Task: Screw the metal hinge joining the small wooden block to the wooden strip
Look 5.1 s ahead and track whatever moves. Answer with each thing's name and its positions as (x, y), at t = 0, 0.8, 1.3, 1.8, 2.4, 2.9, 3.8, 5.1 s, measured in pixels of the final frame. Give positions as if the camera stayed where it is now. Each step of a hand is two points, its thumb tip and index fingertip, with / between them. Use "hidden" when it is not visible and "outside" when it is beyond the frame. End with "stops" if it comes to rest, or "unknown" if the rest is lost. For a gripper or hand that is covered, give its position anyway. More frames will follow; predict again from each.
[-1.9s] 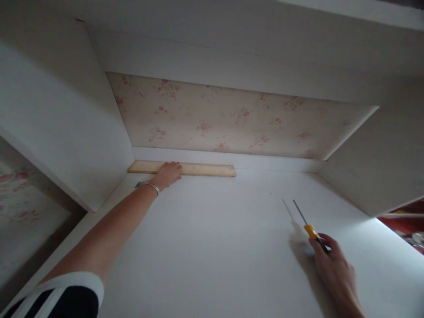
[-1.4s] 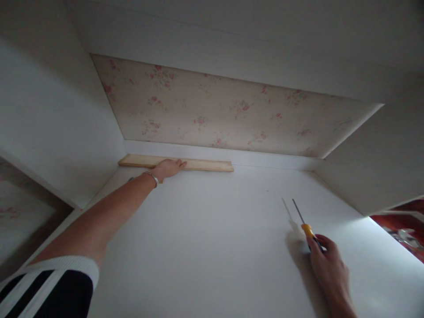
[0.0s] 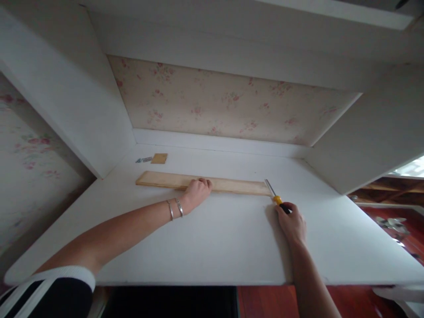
long wooden strip: (203, 184) (201, 180) (198, 177) stops
small square wooden block: (159, 158) (159, 158) (161, 159) (163, 158) (195, 198) (200, 208) (199, 212) (199, 212)
left hand: (203, 187)/(207, 182) (206, 186)/(202, 186) (164, 162)/(160, 157) (165, 162)/(164, 149) (197, 209)/(197, 188) (202, 219)/(201, 189) (190, 223)/(195, 197) (149, 160)/(148, 159)

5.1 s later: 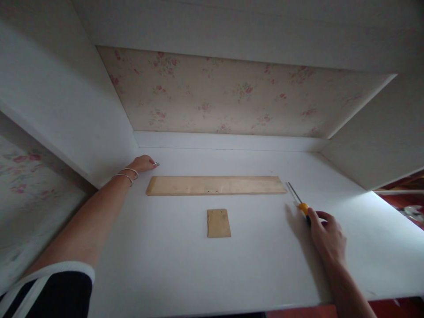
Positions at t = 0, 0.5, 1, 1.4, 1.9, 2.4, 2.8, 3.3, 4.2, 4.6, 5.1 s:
metal hinge: (156, 164) (157, 162) (152, 190) (148, 213) (144, 215) (144, 215) (144, 215) (145, 211) (141, 213) (141, 212) (137, 225)
left hand: (156, 167)/(153, 165) (156, 162)/(155, 163) (150, 189)/(151, 190) (145, 216)/(148, 217) (138, 181)/(137, 177) (147, 170)/(144, 168) (148, 167)/(145, 166) (148, 217)/(152, 208) (145, 219)/(147, 210) (147, 216)/(146, 216) (148, 218)/(140, 219)
right hand: (309, 209)/(312, 213) (310, 209)/(313, 214) (308, 210)/(312, 215) (308, 211)/(311, 215) (307, 212)/(311, 215) (307, 210)/(312, 214) (308, 211)/(312, 214) (329, 215)/(328, 215) (238, 192)/(235, 191) (228, 195)/(226, 196) (228, 196)/(225, 197)

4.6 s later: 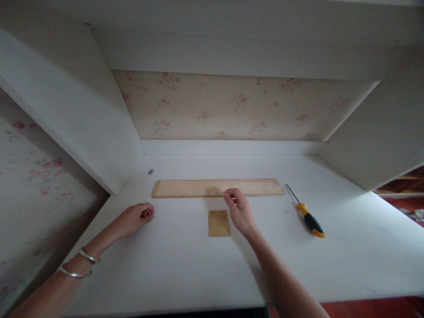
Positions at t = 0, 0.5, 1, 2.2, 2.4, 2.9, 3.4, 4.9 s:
metal hinge: (147, 214) (143, 226) (178, 207) (215, 200) (217, 199) (217, 196) stops
left hand: (153, 216)/(152, 216) (154, 217)/(146, 219) (184, 200)/(181, 199) (213, 200)/(210, 195) (213, 199)/(213, 199) (212, 197)/(211, 206) (212, 197)/(211, 206) (213, 200)/(215, 200)
right hand: (227, 195)/(224, 196) (226, 195)/(224, 197) (219, 199)/(217, 203) (220, 200)/(219, 196) (221, 199)/(222, 195) (222, 198)/(223, 192) (221, 197)/(220, 199) (221, 199)/(221, 194)

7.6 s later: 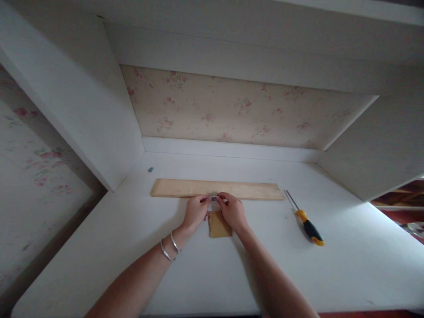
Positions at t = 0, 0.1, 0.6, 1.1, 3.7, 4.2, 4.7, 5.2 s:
left hand: (212, 197)/(213, 202) (211, 196)/(213, 202) (212, 197)/(214, 202) (207, 196)/(207, 197) (210, 198)/(211, 194) (184, 182)/(184, 180) (143, 167)/(142, 168) (152, 170)/(149, 171)

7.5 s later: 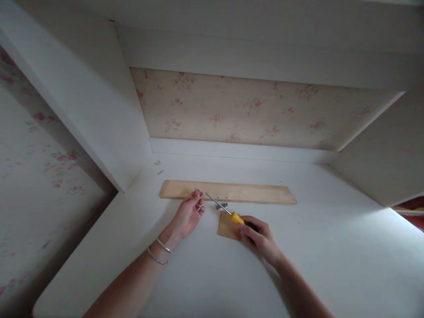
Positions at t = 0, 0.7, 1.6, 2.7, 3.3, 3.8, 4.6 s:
yellow and black screwdriver: (236, 217) (234, 220) (238, 218) (283, 187) (250, 180) (242, 178) (232, 175)
small metal screw: (200, 193) (202, 197) (206, 191) (235, 174) (226, 194) stops
left hand: (199, 194)/(199, 193) (203, 196)/(203, 196) (207, 195)/(207, 195) (220, 197)/(220, 200) (217, 196)/(217, 199) (217, 195)/(216, 197) (220, 201)/(220, 199)
right hand: (240, 224)/(235, 222) (238, 227)/(234, 224) (241, 227)/(239, 221) (296, 190)/(315, 188) (256, 171)/(265, 166) (243, 169)/(250, 161) (238, 163)/(231, 158)

